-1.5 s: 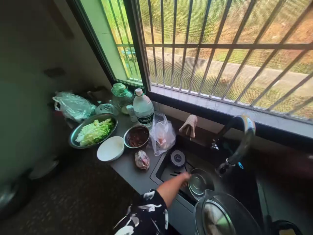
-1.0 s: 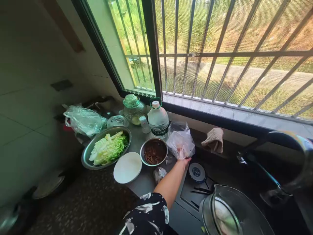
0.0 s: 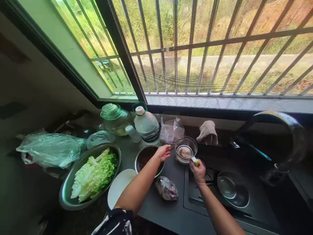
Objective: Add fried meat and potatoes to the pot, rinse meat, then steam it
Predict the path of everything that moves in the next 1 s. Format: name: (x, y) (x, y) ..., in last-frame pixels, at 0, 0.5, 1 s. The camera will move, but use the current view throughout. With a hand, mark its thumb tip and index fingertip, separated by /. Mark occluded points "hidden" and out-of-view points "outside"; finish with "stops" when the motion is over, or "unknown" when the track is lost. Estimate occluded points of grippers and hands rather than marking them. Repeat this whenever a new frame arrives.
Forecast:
left hand: (170, 146)/(171, 147) (179, 152)/(171, 148) (183, 152)/(173, 149)
right hand: (191, 160)/(193, 163) (208, 145)/(208, 143) (208, 145)/(205, 143)

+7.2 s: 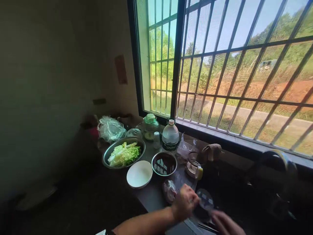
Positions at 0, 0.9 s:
left hand: (201, 200)/(200, 204) (170, 122)/(171, 122)
right hand: (212, 211)/(208, 202) (167, 121)/(172, 122)

